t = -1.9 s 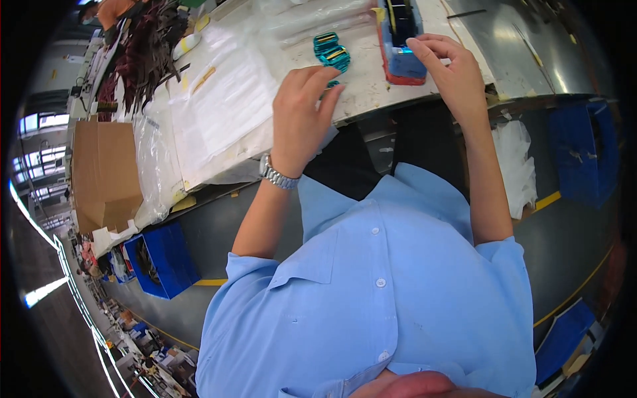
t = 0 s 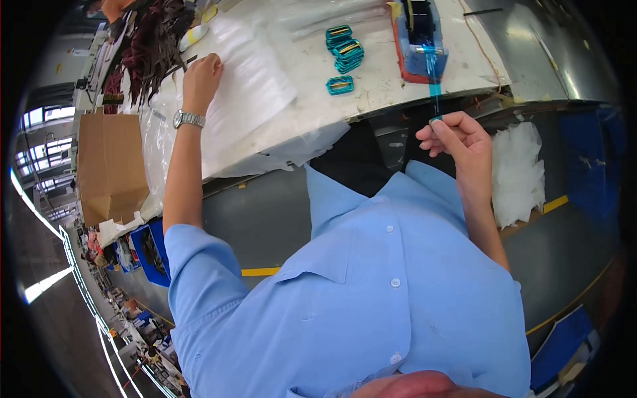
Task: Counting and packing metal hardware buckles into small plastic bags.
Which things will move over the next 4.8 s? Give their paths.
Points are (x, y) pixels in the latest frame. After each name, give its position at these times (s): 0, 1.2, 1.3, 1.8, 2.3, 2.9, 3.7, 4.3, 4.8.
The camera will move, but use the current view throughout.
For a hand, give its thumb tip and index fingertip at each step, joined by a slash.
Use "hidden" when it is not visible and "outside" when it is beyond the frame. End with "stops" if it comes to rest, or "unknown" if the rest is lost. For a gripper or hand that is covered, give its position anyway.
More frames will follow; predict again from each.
gold metal buckle: hidden (214, 46) (297, 56) (428, 117) (428, 117) (428, 114) (426, 107) (424, 96) (433, 88)
strip of blue tape: (434, 90) (428, 90) (426, 90) (424, 92) (423, 87) (424, 86) (422, 83) (419, 71) (428, 68)
left hand: (220, 65)/(217, 62) (208, 48)/(211, 48) (269, 56)/(276, 55) (417, 107)/(414, 112) (424, 110)/(419, 114) (408, 101)/(409, 105) (416, 100)/(420, 112) (414, 93)/(418, 100) (420, 101)/(423, 95)
right hand: (438, 123)/(433, 125) (431, 124)/(419, 114) (427, 124)/(415, 115) (427, 130)/(414, 115) (424, 131)/(412, 115) (424, 128)/(414, 116) (424, 128)/(412, 121) (420, 111)/(421, 81) (427, 101)/(425, 80)

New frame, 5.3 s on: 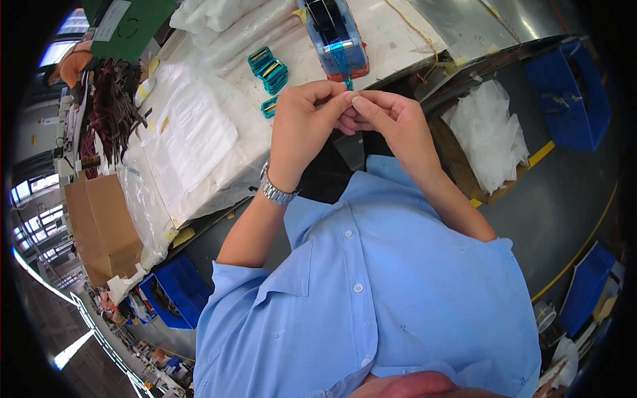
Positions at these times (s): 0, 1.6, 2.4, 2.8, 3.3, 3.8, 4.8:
gold metal buckle: (349, 91) (352, 105) (309, 132) (273, 104) stops
strip of blue tape: hidden hidden hidden hidden (334, 47) (349, 87) (360, 83)
left hand: (350, 93)/(352, 100) (349, 121)/(349, 99) (306, 148)/(301, 124) (274, 116)/(264, 99) (301, 31)/(322, 6) (308, 11)/outside (165, 125)/(166, 123)
right hand: (358, 101)/(345, 99) (357, 113)/(348, 104) (329, 151)/(320, 121) (385, 62)/(379, 43) (333, 36)/(338, 39) (362, 121)/(363, 126) (372, 123)/(370, 127)

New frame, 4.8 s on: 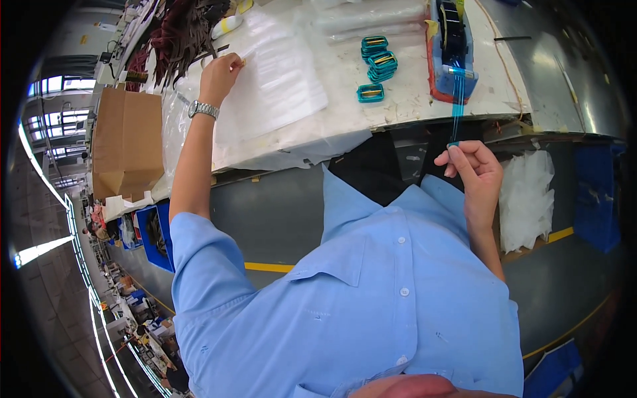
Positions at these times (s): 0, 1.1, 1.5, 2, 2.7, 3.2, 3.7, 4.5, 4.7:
gold metal buckle: (243, 63) (441, 139) (448, 141) (451, 140) (452, 133) (447, 139) (449, 137) (449, 127) (446, 120)
strip of blue tape: (458, 109) (450, 108) (448, 108) (448, 108) (452, 105) (446, 108) (449, 107) (447, 104) (444, 97)
left hand: (237, 66)/(238, 64) (431, 124)/(429, 132) (447, 127)/(441, 137) (451, 127)/(444, 136) (448, 126)/(442, 133) (442, 126)/(438, 134) (439, 131)/(443, 132) (438, 121)/(434, 133) (435, 120)/(435, 127)
right hand: (454, 149)/(451, 151) (447, 152)/(445, 149) (447, 153)/(443, 149) (449, 153)/(442, 144) (447, 150)/(441, 143) (438, 150)/(434, 139) (448, 150)/(441, 141) (446, 146)/(440, 142) (443, 139)/(445, 132)

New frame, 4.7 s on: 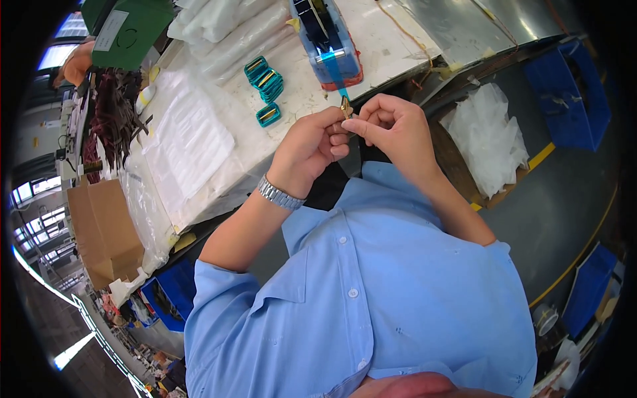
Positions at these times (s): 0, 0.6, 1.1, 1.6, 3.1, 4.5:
gold metal buckle: (346, 107) (344, 102) (340, 93) (331, 87) (349, 94) (274, 112)
strip of blue tape: (339, 85) (336, 78) (335, 76) (328, 68) hidden hidden
left hand: (341, 110)/(342, 118) (342, 118)/(341, 116) (338, 94)/(341, 100) (326, 76)/(325, 95) (342, 101)/(340, 96) (275, 121)/(267, 102)
right hand: (351, 127)/(354, 118) (346, 112)/(342, 98) (350, 101)/(338, 99) (335, 106)/(330, 68) (348, 113)/(348, 80) (309, 132)/(300, 128)

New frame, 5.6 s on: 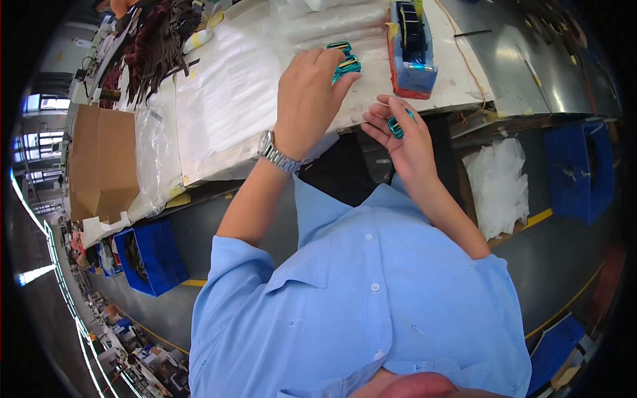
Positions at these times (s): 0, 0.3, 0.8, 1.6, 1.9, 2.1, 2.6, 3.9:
stack of teal-wrapped buckles: (347, 68) (404, 130) (401, 131) (353, 143) (347, 149) (357, 151) (354, 160) (310, 201)
left hand: (354, 85)/(347, 66) (359, 79)/(343, 65) (362, 81)/(349, 70) (357, 156)/(344, 126) (358, 165)/(347, 134) (369, 165)/(361, 135) (378, 174)/(366, 149) (334, 195)/(322, 175)
right hand: (396, 98)/(378, 99) (407, 100)/(383, 112) (401, 104)/(386, 116) (354, 116)/(336, 128) (352, 122)/(331, 132) (366, 116)/(341, 132) (362, 129)/(341, 138) (312, 170)/(296, 190)

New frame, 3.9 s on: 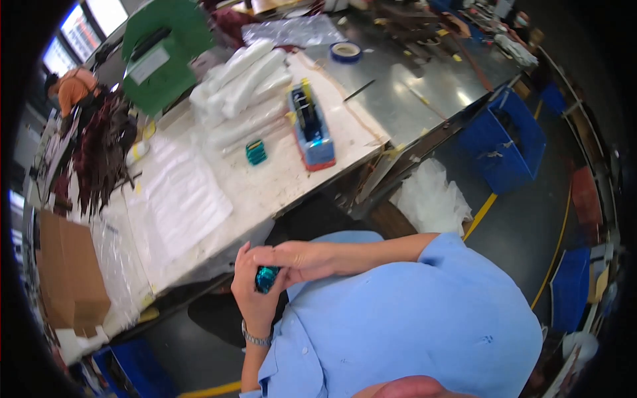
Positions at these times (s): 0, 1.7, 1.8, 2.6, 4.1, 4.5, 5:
stack of teal-wrapped buckles: (266, 278) (259, 273) (258, 274) (263, 283) (222, 273) (211, 276) (194, 304)
left hand: (284, 267)/(269, 253) (265, 276)/(253, 267) (265, 276)/(252, 267) (278, 298)/(259, 276) (237, 277)/(205, 291) (223, 287)/(198, 300) (208, 303)/(192, 308)
right hand: (259, 251)/(252, 272) (258, 282)/(248, 271) (257, 281)/(246, 272) (271, 288)/(256, 288) (204, 271)/(206, 283) (196, 269)/(200, 280) (182, 299)/(190, 316)

